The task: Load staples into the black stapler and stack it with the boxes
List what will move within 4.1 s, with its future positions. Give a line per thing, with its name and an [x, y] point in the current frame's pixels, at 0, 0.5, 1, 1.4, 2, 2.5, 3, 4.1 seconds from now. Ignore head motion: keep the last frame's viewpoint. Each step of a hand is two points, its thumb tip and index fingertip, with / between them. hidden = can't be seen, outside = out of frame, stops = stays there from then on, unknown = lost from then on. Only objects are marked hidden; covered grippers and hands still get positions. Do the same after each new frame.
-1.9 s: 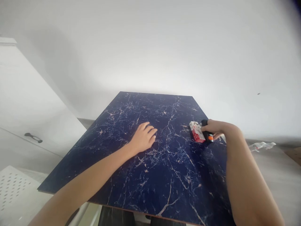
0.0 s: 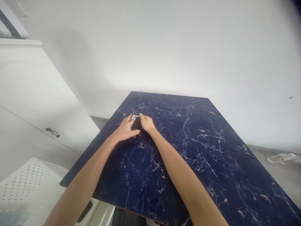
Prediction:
black stapler with orange button: [136, 124] [133, 122] [132, 123] [131, 123] [132, 123] [130, 124] [132, 119] [138, 118]
left hand: [139, 131]/[138, 123] [132, 125]/[133, 124] [132, 126]/[132, 121] [132, 127]/[131, 122] [133, 127]/[131, 123] [129, 131]/[127, 128] [134, 123]/[131, 122] [144, 125]/[145, 122]
right hand: [140, 115]/[138, 121] [144, 117]/[141, 117] [144, 125]/[140, 124] [145, 124]/[142, 124] [149, 118]/[146, 117] [140, 125]/[140, 124] [140, 124]/[138, 120] [162, 113]/[159, 112]

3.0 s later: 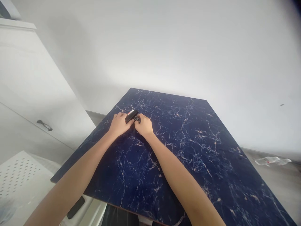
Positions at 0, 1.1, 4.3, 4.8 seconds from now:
black stapler with orange button: [132, 116] [138, 115] stops
left hand: [133, 120]/[129, 119] [143, 123]/[144, 120] unknown
right hand: [138, 121]/[137, 117] [162, 112]/[158, 110] [151, 160]/[143, 149] [154, 156]/[149, 144]

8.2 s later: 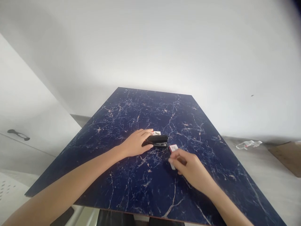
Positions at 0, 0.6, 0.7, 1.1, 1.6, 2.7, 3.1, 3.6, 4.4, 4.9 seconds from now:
silver strip of staples: [173, 166] [172, 136] [175, 134] [175, 135] [167, 140] stops
left hand: [152, 145]/[155, 132] [145, 132]/[147, 135] [144, 132]/[147, 136] [143, 132]/[147, 135] [144, 132]/[146, 136] [144, 132]/[146, 137] [144, 132]/[146, 137] [144, 132]/[145, 137] [145, 135]/[145, 138] [145, 142]/[145, 138]
right hand: [171, 156]/[173, 160] [173, 134]/[172, 130] [174, 134]/[173, 130] [177, 135]/[177, 135] [169, 143]/[166, 135] [178, 139]/[177, 139] [173, 140]/[172, 139] [173, 141]/[171, 141] [173, 140]/[172, 142] [169, 144]/[170, 148]

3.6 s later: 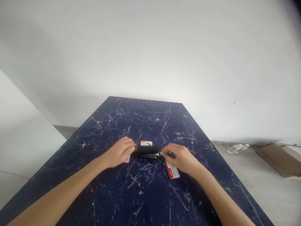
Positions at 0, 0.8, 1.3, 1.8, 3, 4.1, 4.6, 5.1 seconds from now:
black stapler with orange button: [147, 151] [147, 151] [145, 151] [143, 148] [153, 157] [153, 157] [151, 154] [151, 153]
red and white staple box: [172, 170] [172, 170] [172, 170] hidden [165, 175] [135, 167] [142, 161] [142, 162]
left hand: [135, 147]/[137, 151] [135, 149]/[137, 152] [136, 157]/[136, 152] [137, 156]/[136, 153] [140, 178]/[150, 156] [135, 177]/[144, 153] [144, 174]/[150, 148] [139, 149]/[143, 142]
right hand: [166, 154]/[164, 155] [166, 153]/[165, 155] [161, 159]/[163, 163] [157, 165]/[156, 167] [172, 186]/[162, 176] [155, 157]/[155, 141] [149, 166]/[150, 145] [149, 166]/[150, 145]

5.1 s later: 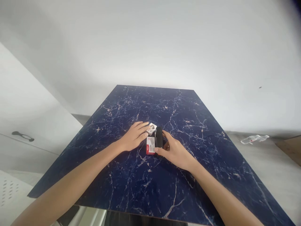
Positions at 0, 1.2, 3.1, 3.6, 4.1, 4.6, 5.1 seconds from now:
black stapler with orange button: [159, 137] [220, 121] [221, 124] stops
red and white staple box: [150, 145] [210, 126] stops
white box with stapler picture: [151, 129] [207, 118] [204, 118] stops
left hand: [147, 133]/[151, 128] [214, 138]/[210, 114] [162, 153]/[152, 155] [162, 153]/[152, 156] [161, 153]/[153, 156] [164, 148]/[166, 133] [164, 148]/[167, 134]
right hand: [157, 148]/[158, 130] [218, 123]/[229, 118] [196, 138]/[188, 122] unknown

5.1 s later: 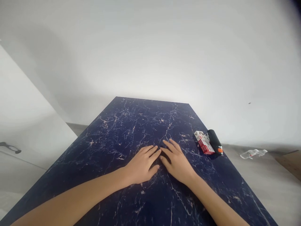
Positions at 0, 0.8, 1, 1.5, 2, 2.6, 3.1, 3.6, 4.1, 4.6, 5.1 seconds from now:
black stapler with orange button: [215, 142] [187, 136] [143, 130] [108, 128] [112, 132] [113, 130] [112, 132] [113, 130] stops
red and white staple box: [206, 145] [179, 141] [135, 136] [99, 134] hidden hidden hidden hidden hidden hidden [103, 126]
white box with stapler picture: [199, 135] [176, 131] [136, 127] [110, 123] stops
silver strip of staples: hidden hidden hidden hidden hidden hidden [125, 127] [124, 126] [122, 128] [121, 129] [119, 131]
left hand: [159, 167]/[163, 150] [126, 137]/[129, 131] [111, 135]/[113, 127] [109, 136]/[114, 129] [112, 138]/[112, 132] [110, 135]/[111, 131] [110, 139]/[111, 131] [112, 136]/[109, 132] [112, 134]/[109, 133] [107, 140]/[109, 136] [108, 132]/[114, 129]
right hand: [164, 155]/[161, 147] [185, 139]/[188, 135] [143, 133]/[148, 128] [121, 120]/[122, 120] [124, 124]/[121, 125] [129, 129]/[123, 127] [133, 127]/[128, 122] [131, 126]/[126, 124] [124, 131]/[119, 119] [126, 129]/[124, 121] [133, 153]/[128, 145]

